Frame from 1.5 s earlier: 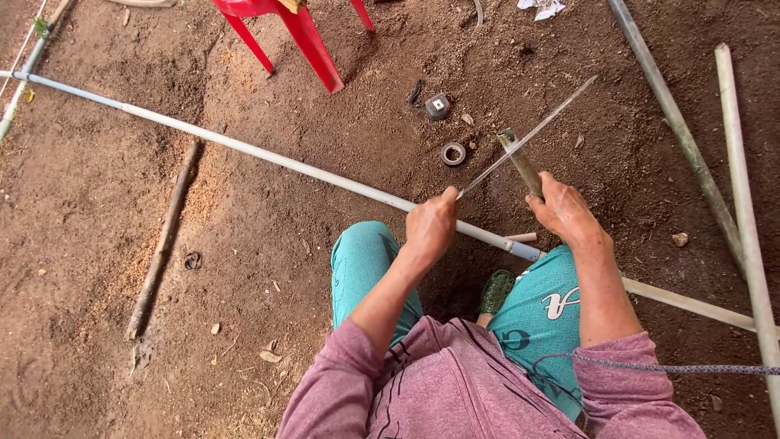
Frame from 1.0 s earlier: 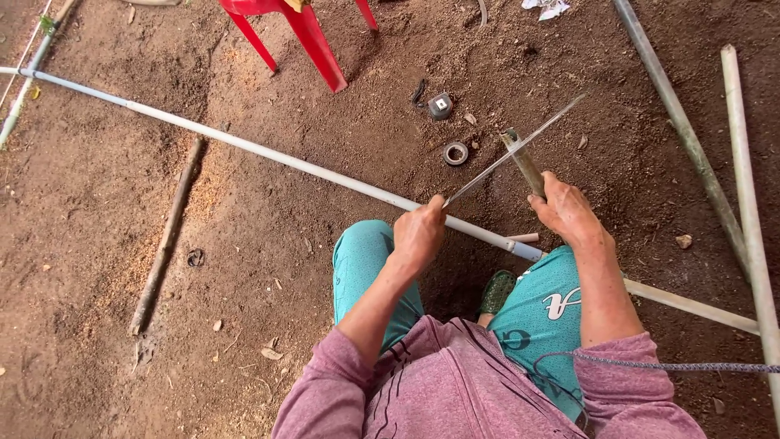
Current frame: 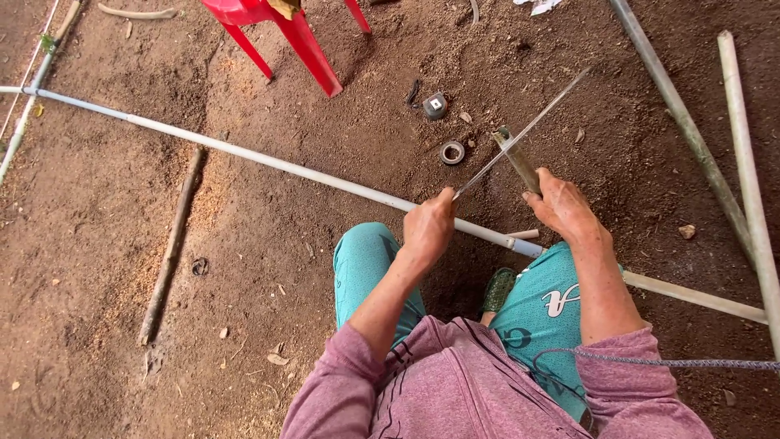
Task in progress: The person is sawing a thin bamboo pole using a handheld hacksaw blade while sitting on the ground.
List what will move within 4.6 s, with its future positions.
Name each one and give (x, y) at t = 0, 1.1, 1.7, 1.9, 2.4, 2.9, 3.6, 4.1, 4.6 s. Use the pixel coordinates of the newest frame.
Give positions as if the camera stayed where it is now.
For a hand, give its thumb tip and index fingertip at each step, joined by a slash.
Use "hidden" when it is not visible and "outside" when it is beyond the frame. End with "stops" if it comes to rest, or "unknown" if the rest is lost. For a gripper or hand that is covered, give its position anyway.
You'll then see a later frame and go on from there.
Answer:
hacksaw blade: (522, 134) (519, 139) (522, 135) (536, 127) (517, 141) (518, 138) (521, 140) (525, 135) (531, 130)
left hand: (453, 201)/(450, 208) (448, 202)/(443, 211) (453, 201)/(450, 211) (462, 188)/(458, 199) (446, 205)/(442, 215) (456, 206)/(450, 216) (452, 202)/(449, 212) (454, 202)/(450, 211) (458, 197)/(456, 206)

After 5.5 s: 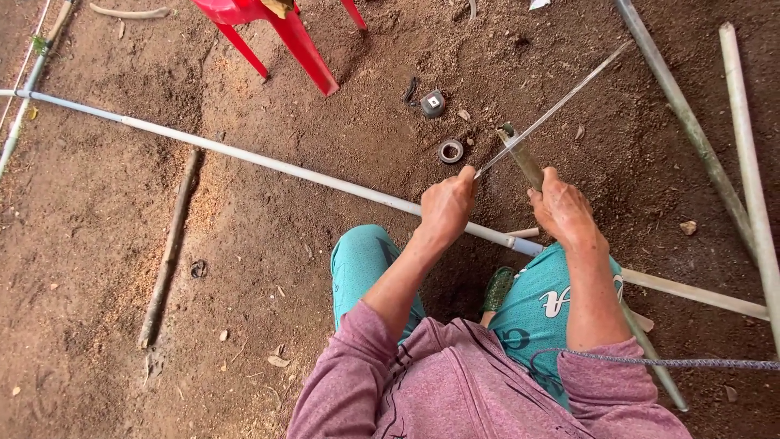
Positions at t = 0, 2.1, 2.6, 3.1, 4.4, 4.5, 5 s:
hacksaw blade: (552, 111) (379, 124) (336, 93) (446, 74) (478, 113) (487, 112) (648, 196)
thin green bamboo pole with notched end: (530, 171) hidden hidden (405, 212) (402, 211) (401, 206) (385, 196)
left hand: (473, 181)/(469, 189) (372, 210)/(381, 219) (346, 164)/(360, 165) (450, 152)/(463, 160) (458, 195)/(465, 170) (455, 190)/(461, 167) (443, 152)/(436, 157)

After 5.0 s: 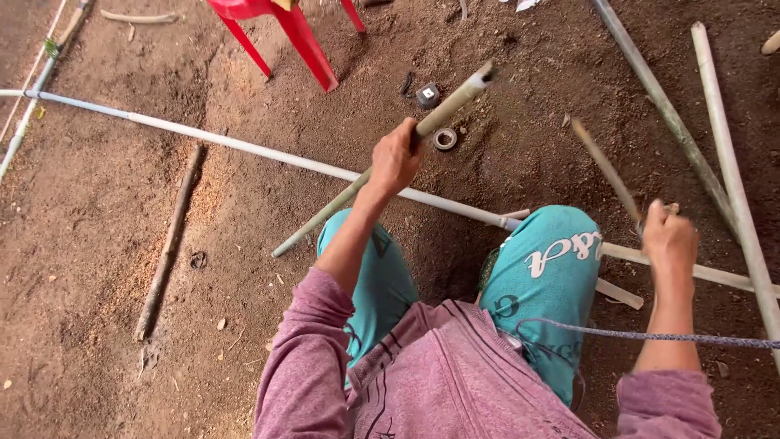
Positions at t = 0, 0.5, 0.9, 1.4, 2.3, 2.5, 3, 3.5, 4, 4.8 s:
hacksaw blade: (607, 171) (610, 208) (607, 195) (588, 93) (495, 79) (495, 80) (491, 85) (496, 88) (502, 106) (490, 89)
thin green bamboo pole with notched end: (368, 178) (355, 186) (394, 189) (387, 199) (393, 198) (393, 196) (394, 195) (394, 192) (391, 193) (389, 197)
left hand: (422, 134)/(416, 139) (427, 137)/(423, 139) (458, 152)/(453, 149) (466, 156)/(452, 155) (469, 170)/(463, 162) (469, 170)/(464, 162) (469, 168)/(461, 162) (467, 166)/(459, 160) (465, 165)/(458, 159) (465, 167)/(457, 166)
right hand: (654, 203)/(642, 235) (600, 261)/(599, 261) (595, 244)/(587, 254) (587, 186)/(584, 187) (528, 165)/(534, 167) (528, 164)/(535, 166) (534, 168)/(536, 168) (539, 174)/(538, 171) (545, 195)/(544, 191) (536, 180)/(534, 174)

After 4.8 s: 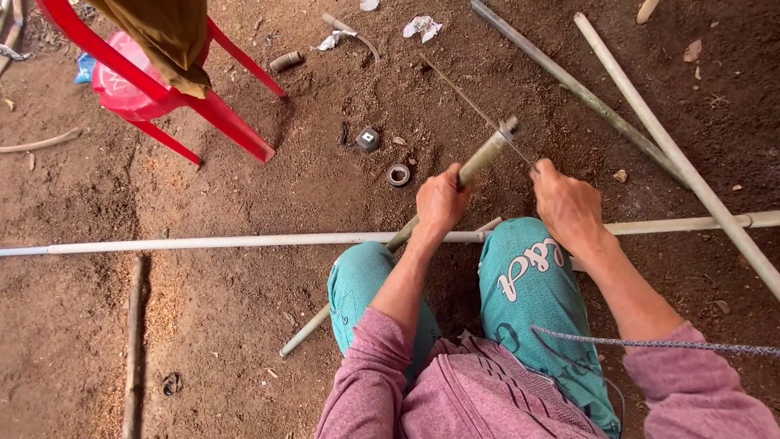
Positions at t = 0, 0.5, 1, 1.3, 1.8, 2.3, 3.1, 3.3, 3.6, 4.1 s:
hacksaw blade: (477, 109) (478, 108) (474, 106) (487, 121) (499, 129) (511, 139) (473, 104) (504, 136) (470, 102) (471, 112)
right hand: (544, 178)/(540, 174) (542, 176)/(539, 171) (539, 173)/(537, 171) (554, 184)/(551, 179) (558, 189)/(556, 185) (566, 198)/(564, 195) (534, 167)/(531, 160) (559, 198)/(555, 191) (533, 165)/(529, 160) (539, 170)/(536, 165)

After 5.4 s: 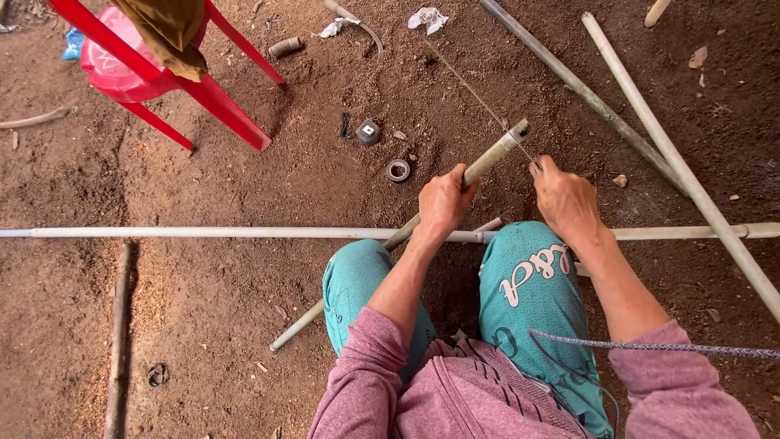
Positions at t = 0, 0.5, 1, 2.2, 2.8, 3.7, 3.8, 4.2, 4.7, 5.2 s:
hacksaw blade: (481, 101) (473, 97) (475, 105) (475, 104) (482, 101) (513, 139) (485, 115) (515, 148) (515, 147) (505, 126)
right hand: (544, 171)/(541, 168) (538, 165)/(534, 157) (545, 170)/(540, 162) (539, 170)/(534, 161) (543, 169)/(539, 160) (565, 196)/(560, 189) (552, 176)/(546, 167) (563, 207)/(558, 198) (559, 204)/(554, 197) (555, 188)/(552, 181)

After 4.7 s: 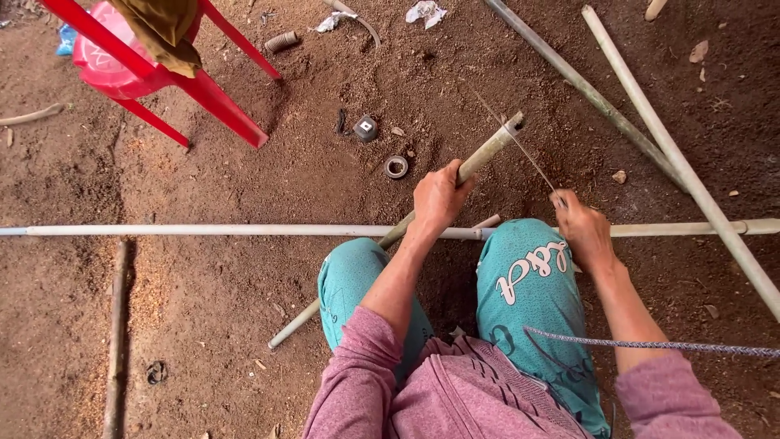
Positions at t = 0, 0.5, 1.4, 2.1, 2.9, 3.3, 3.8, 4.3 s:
hacksaw blade: (513, 140) (503, 119) (505, 95) (489, 88) (498, 111) (497, 108) (504, 113) (511, 132)
left hand: (472, 181)/(463, 179) (474, 177)/(465, 177) (475, 169)/(465, 172) (484, 177)/(475, 173) (483, 181)/(474, 179) stops
right hand: (558, 198)/(553, 190) (553, 181)/(550, 174) (562, 158)/(565, 159) (545, 154)/(549, 153) (559, 177)/(559, 176) (556, 179)/(555, 174) (557, 186)/(556, 183) (563, 202)/(562, 197)

